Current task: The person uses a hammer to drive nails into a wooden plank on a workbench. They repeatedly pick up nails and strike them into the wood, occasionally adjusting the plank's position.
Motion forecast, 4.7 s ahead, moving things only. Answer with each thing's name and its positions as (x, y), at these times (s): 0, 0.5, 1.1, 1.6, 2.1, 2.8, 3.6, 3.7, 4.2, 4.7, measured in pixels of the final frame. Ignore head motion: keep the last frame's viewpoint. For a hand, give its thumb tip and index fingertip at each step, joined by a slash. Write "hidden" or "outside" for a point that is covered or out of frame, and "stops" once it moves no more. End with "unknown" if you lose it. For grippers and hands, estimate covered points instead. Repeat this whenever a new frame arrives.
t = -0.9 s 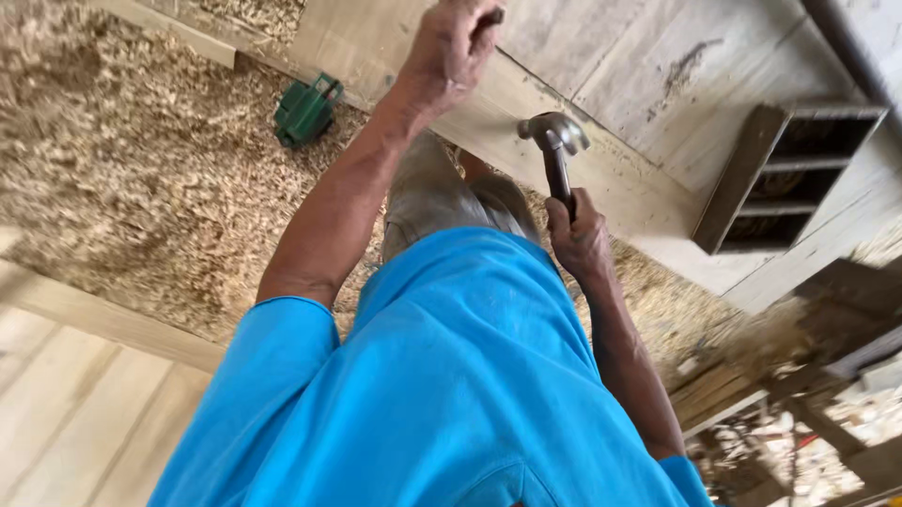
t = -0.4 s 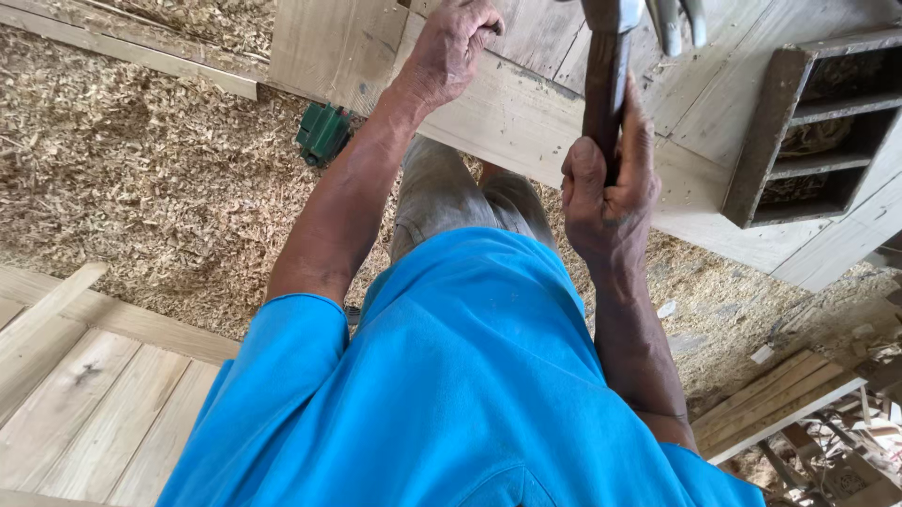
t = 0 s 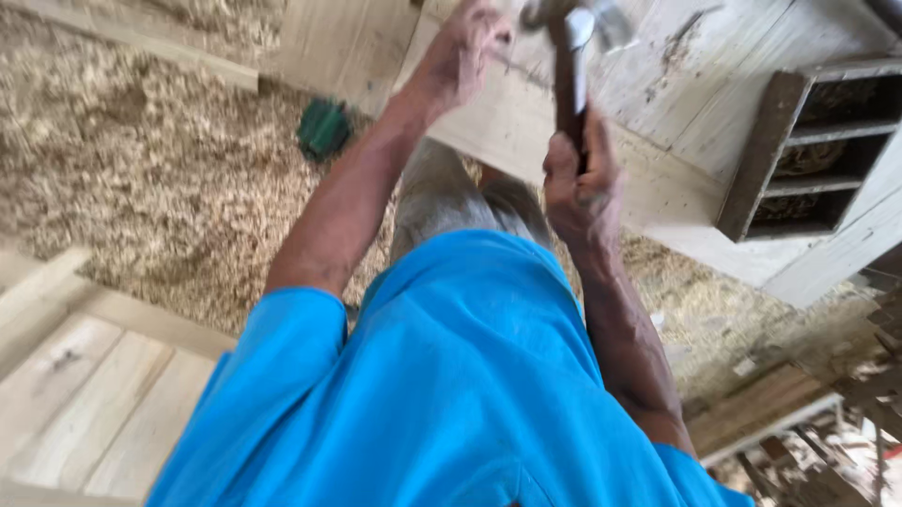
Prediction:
claw hammer with dark handle: (569, 73) (632, 60) (694, 110) (553, 128) (540, 113) (618, 205) (636, 197) stops
left hand: (494, 48)/(500, 40) (487, 48)/(491, 34) (443, 90)/(440, 40) (431, 88)/(432, 58) (428, 79)/(432, 52) (552, 125)/(550, 91) (691, 26)/(686, 19) (686, 9)/(676, 21) outside (660, 91)/(656, 92)
right hand: (558, 136)/(585, 86) (621, 122)/(619, 86) (590, 157)/(639, 118) (518, 146)/(526, 137) (520, 143)/(536, 147) (664, 220)/(685, 212) (828, 238)/(828, 233) (836, 231)/(832, 228) (873, 214)/(865, 212) (860, 212)/(868, 207)

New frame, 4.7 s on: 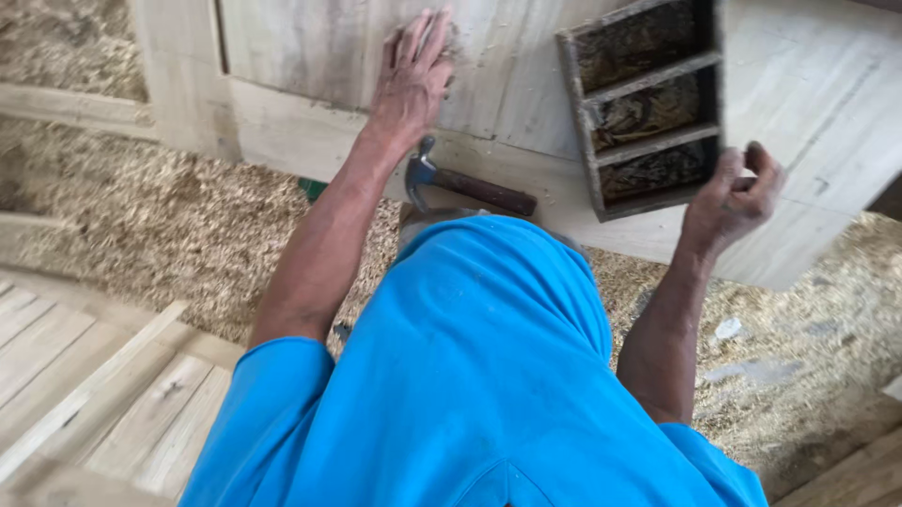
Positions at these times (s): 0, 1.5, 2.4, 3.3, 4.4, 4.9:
left hand: (440, 82)/(432, 84) (479, 203)/(472, 179) outside outside outside outside
right hand: (740, 158)/(750, 150) (639, 330)/(647, 323) outside outside outside outside

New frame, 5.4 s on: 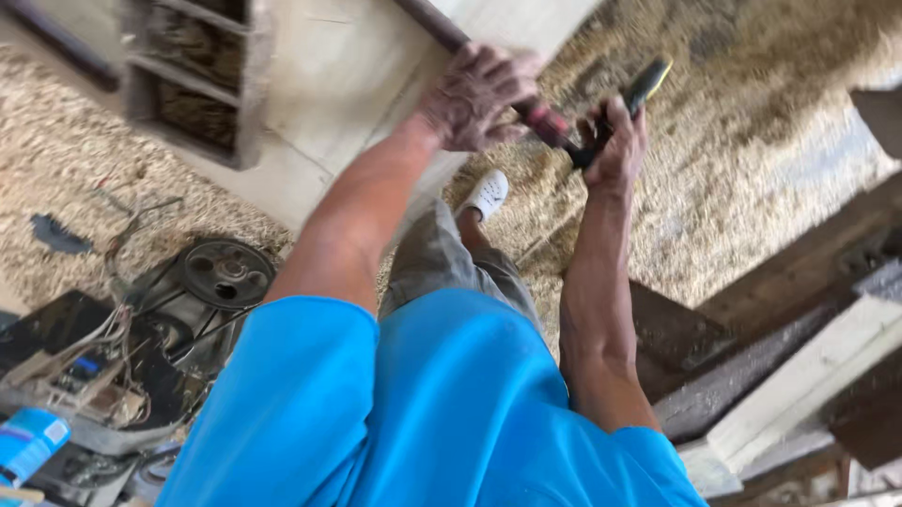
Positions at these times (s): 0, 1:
right hand: (621, 113)/(609, 107) (551, 156)/(589, 130)

